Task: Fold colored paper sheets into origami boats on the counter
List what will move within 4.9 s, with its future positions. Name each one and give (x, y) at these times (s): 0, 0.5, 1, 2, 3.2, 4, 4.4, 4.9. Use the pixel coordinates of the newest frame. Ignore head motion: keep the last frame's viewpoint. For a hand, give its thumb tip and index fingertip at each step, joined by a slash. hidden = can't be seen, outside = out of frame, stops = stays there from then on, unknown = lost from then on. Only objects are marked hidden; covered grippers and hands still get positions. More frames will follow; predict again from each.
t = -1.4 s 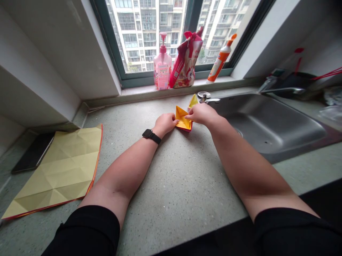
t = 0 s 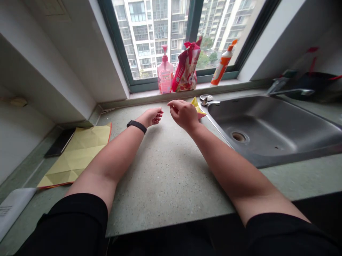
pale yellow paper sheet: (80, 153) (80, 153) (80, 153) (77, 155) (140, 145) (143, 150) (143, 148) (147, 148)
left hand: (162, 108)/(162, 115) (100, 132)/(94, 135) (90, 168)/(90, 162) (91, 174)/(90, 173) (172, 167)/(170, 167) (161, 179)/(170, 171) (161, 190)/(173, 176) (160, 188)/(172, 176)
right hand: (171, 108)/(167, 107) (153, 137)/(151, 139) (154, 138)/(150, 139) (154, 138)/(151, 139) (156, 127)/(156, 121) (145, 146)/(140, 146) (137, 150)/(128, 139) (146, 122)/(148, 114)

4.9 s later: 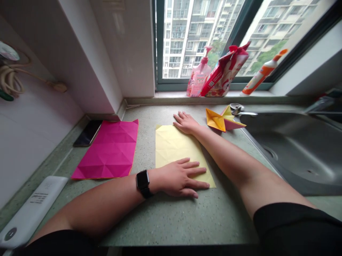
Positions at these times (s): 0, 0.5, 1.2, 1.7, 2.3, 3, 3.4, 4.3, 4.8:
pale yellow paper sheet: (178, 151) (180, 153) (182, 155) (183, 156) (183, 158) (172, 142) (171, 142) (176, 149) (177, 150)
left hand: (198, 199)/(209, 187) (198, 197)/(208, 183) (190, 205)/(206, 178) (175, 201)/(184, 182) (163, 176)/(164, 179) (150, 138)/(143, 137) (150, 142)/(148, 128) (176, 168)/(177, 152) (198, 179)/(199, 165)
right hand: (173, 123)/(173, 115) (172, 147)/(168, 136) (173, 144)/(169, 135) (174, 145)/(169, 136) (176, 143)/(171, 138) (198, 121)/(177, 131) (182, 135)/(180, 133) (174, 144)/(167, 140) (175, 143)/(169, 139)

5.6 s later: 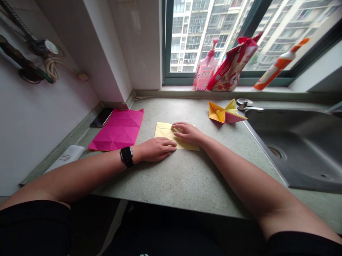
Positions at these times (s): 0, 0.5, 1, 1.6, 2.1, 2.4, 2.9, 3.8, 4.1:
left hand: (170, 154)/(178, 153) (151, 149)/(156, 152) (167, 147)/(170, 145) (167, 147)/(169, 147) (168, 147)/(170, 146) (169, 147)/(171, 148) (168, 147)/(169, 150) (169, 147)/(169, 145) (165, 142)/(167, 143)
right hand: (174, 134)/(169, 130) (173, 137)/(169, 131) (172, 137)/(168, 131) (177, 152)/(171, 133) (184, 142)/(181, 126) (183, 130)/(181, 124) (186, 131)/(189, 130) (183, 129)/(182, 126) (184, 129)/(181, 127)

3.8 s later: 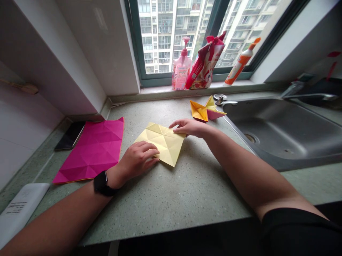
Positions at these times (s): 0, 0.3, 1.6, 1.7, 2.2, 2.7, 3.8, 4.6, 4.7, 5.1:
pale yellow paper sheet: (161, 142) (161, 141) (167, 139) (167, 140) (162, 142) (159, 140) (162, 138) (158, 144) stops
left hand: (158, 158)/(158, 156) (153, 153)/(156, 153) (148, 149)/(150, 133) (153, 155)/(157, 140) (149, 151)/(154, 150) (149, 148)/(152, 148) (157, 159)/(163, 152) (163, 169)/(169, 158) stops
right hand: (170, 133)/(168, 131) (171, 134)/(168, 131) (173, 133)/(177, 130) (174, 133)/(176, 130) (171, 129)/(171, 126) (175, 161)/(161, 146) (173, 131)/(165, 126) (165, 143)/(158, 129) (166, 146)/(160, 129) (166, 145)/(162, 130)

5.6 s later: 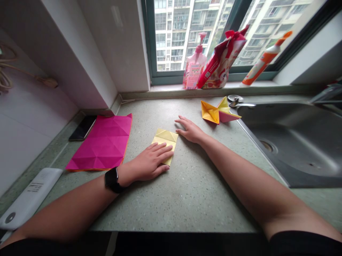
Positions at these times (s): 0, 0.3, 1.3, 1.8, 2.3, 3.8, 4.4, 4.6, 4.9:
pale yellow paper sheet: (165, 144) (164, 141) (164, 146) (163, 147) (164, 147) (152, 141) (152, 139) (155, 141) (157, 144)
left hand: (170, 168)/(175, 155) (174, 162)/(176, 148) (158, 170)/(160, 174) (150, 158)/(155, 150) (150, 158)/(154, 150) (150, 158)/(158, 153) (153, 155)/(153, 158) (156, 159)/(158, 155) (157, 164)/(166, 158)
right hand: (175, 132)/(173, 123) (173, 137)/(171, 128) (174, 136)/(171, 129) (176, 137)/(172, 132) (176, 141)/(171, 134) (166, 152)/(158, 145) (169, 151)/(162, 149) (173, 145)/(165, 141) (174, 142)/(170, 138)

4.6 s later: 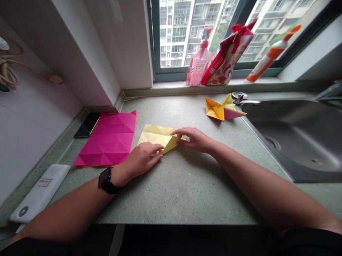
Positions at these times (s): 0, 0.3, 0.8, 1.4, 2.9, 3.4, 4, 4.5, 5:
left hand: (161, 155)/(164, 152) (163, 160)/(172, 154) (166, 164)/(172, 154) (166, 163)/(173, 157) (167, 165)/(171, 159) (158, 158)/(164, 151) (147, 141)/(151, 139) (150, 143)/(153, 146) (156, 150)/(162, 143)
right hand: (178, 142)/(170, 137) (179, 138)/(174, 135) (176, 136)/(172, 132) (172, 148)/(170, 129) (175, 141)/(170, 141) (174, 144)/(169, 146) (174, 144)/(170, 146) (173, 149)/(169, 149) (172, 148)/(169, 148)

